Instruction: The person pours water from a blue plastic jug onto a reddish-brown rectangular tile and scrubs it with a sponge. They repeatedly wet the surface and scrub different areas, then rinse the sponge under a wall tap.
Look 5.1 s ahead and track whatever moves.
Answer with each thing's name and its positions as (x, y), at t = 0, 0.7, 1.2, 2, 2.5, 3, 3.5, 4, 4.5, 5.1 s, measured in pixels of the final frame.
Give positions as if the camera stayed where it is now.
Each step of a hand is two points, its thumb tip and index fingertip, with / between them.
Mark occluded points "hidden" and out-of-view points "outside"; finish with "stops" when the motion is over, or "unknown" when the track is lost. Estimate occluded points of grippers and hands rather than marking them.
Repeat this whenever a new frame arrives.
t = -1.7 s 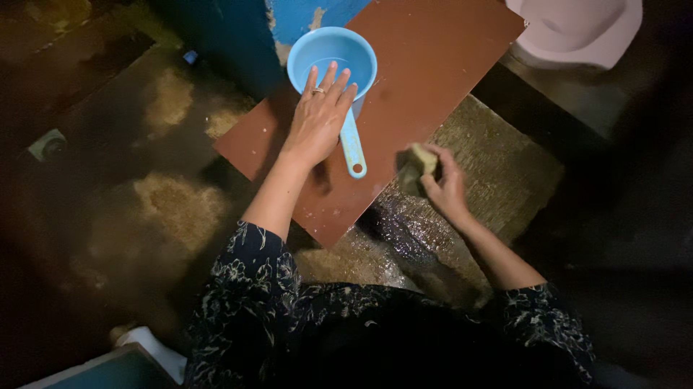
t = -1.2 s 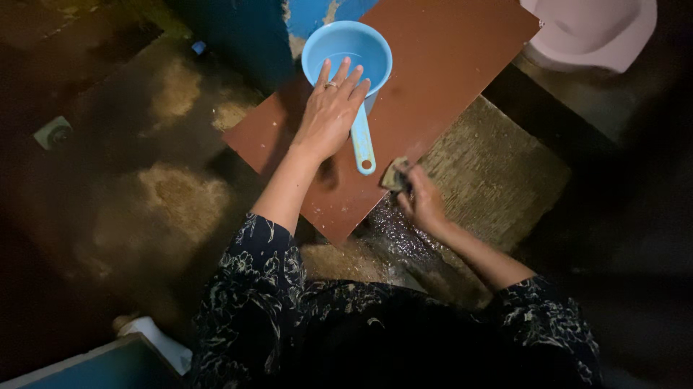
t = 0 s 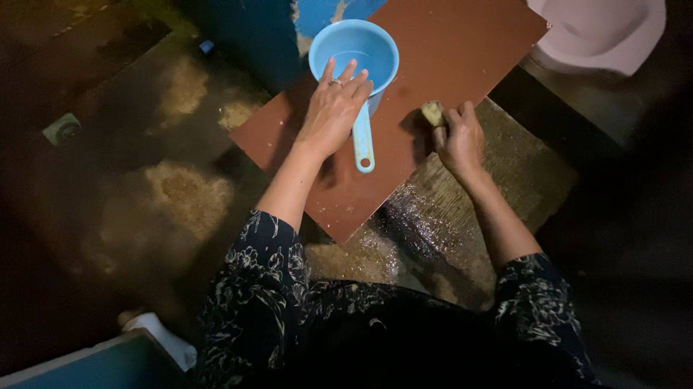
light blue plastic water dipper: (354, 61) (347, 55) (230, 25) (125, 26) (125, 18) outside (134, 15) outside outside hidden
yellow sponge: (433, 113) (339, 191) (323, 148) (270, 65) (260, 47) (237, 36) (230, 33) (222, 9) outside (42, 102)
left hand: (356, 99)/(366, 83) (351, 91)/(358, 87) (252, 63)/(261, 47) (160, 56)/(158, 37) (164, 49)/(168, 41) (172, 44)/(177, 39) (181, 66)/(181, 52) (118, 65)/outside (20, 16)/(45, 13) outside
right hand: (442, 129)/(442, 116) (360, 198)/(351, 190) (317, 137)/(313, 133) (254, 11)/(254, 33) outside/(245, 9) outside (202, 16)/outside outside outside outside

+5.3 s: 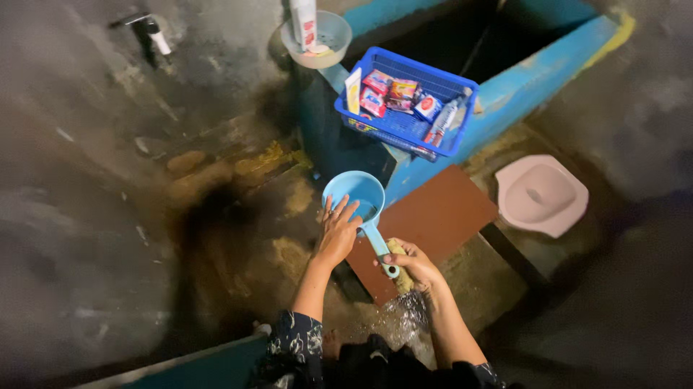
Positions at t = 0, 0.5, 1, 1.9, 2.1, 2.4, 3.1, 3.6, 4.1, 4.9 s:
light blue plastic water dipper: (354, 200) (437, 209) (521, 123) (509, 55) (518, 56) stops
yellow sponge: (400, 268) (444, 271) (500, 182) (516, 81) (521, 82) (534, 116) (495, 96) (496, 100) (501, 155) (354, 120)
small scrub brush: hidden hidden hidden hidden hidden hidden (485, 98) (482, 102) (499, 127) (335, 92)
left hand: (354, 226)/(358, 222) (371, 231)/(373, 206) (391, 209)/(393, 196) (403, 171)/(408, 158) (404, 168)/(409, 155) (411, 164)/(419, 149) (402, 164)/(409, 151) (405, 164)/(411, 150) (429, 144)/(436, 130) (334, 96)/(331, 79)
right hand: (386, 259)/(381, 250) (442, 254)/(435, 245) (513, 163)/(505, 158) (513, 71)/(507, 73) (516, 75)/(513, 78) (534, 101)/(523, 105) (483, 92)/(486, 87) (478, 95)/(489, 92) (500, 143)/(503, 140) (340, 113)/(348, 102)

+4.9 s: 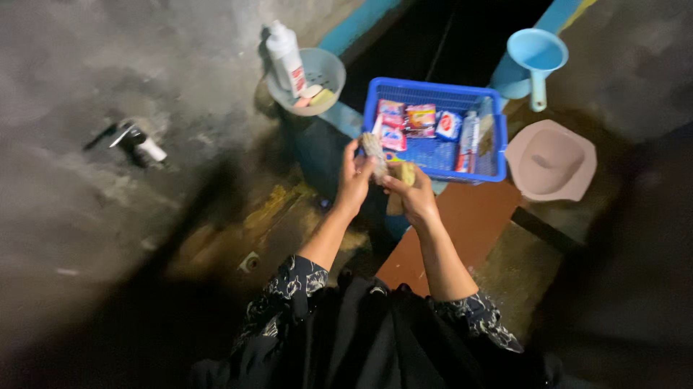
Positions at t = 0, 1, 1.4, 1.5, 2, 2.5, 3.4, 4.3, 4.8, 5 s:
yellow sponge: (402, 182) (97, 170) (112, 158) (118, 154) (247, 178) (268, 189) (282, 193) (290, 197) (259, 189) (223, 181)
small scrub brush: (374, 155) (203, 193) (198, 181) (199, 180) (192, 172) (195, 173) (202, 173) (198, 173) (189, 175) (186, 178)
left hand: (373, 159)/(363, 139) (186, 164)/(196, 160) (188, 162)/(195, 160) (183, 162)/(189, 157) (186, 161)/(195, 161) (189, 154)/(194, 157) (195, 154)/(204, 158) (189, 154)/(193, 155) (178, 156)/(189, 159) (177, 155)/(170, 144)
right hand: (386, 178)/(390, 163) (120, 169)/(79, 149) (123, 161)/(105, 149) (123, 160)/(105, 149) (235, 164)/(238, 163) (266, 185)/(261, 180) (283, 188)/(279, 185) (292, 191)/(288, 190) (263, 186)/(259, 182) (227, 179)/(222, 170)

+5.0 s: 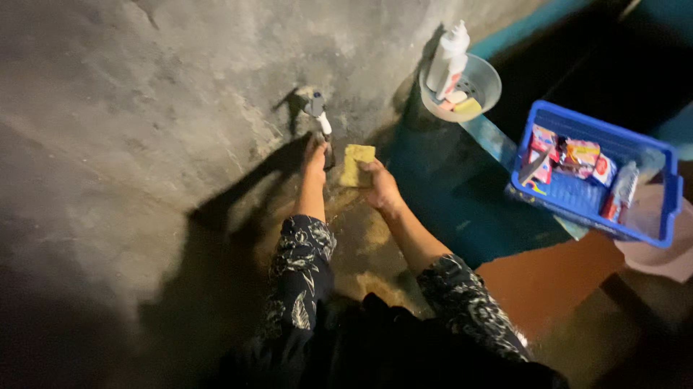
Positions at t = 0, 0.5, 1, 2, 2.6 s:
yellow sponge: (357, 165) (323, 143) (332, 145) (350, 146) (329, 144)
small scrub brush: (327, 153) (309, 151) (314, 151) (325, 143) (310, 150)
left hand: (328, 129)/(323, 117) (311, 122)/(314, 115) (308, 121)/(311, 116) (329, 124)/(320, 109) (300, 123)/(300, 122)
right hand: (363, 164)/(358, 154) (326, 146)/(325, 136) (326, 144)/(329, 135) (340, 144)/(342, 142) (329, 142)/(336, 125)

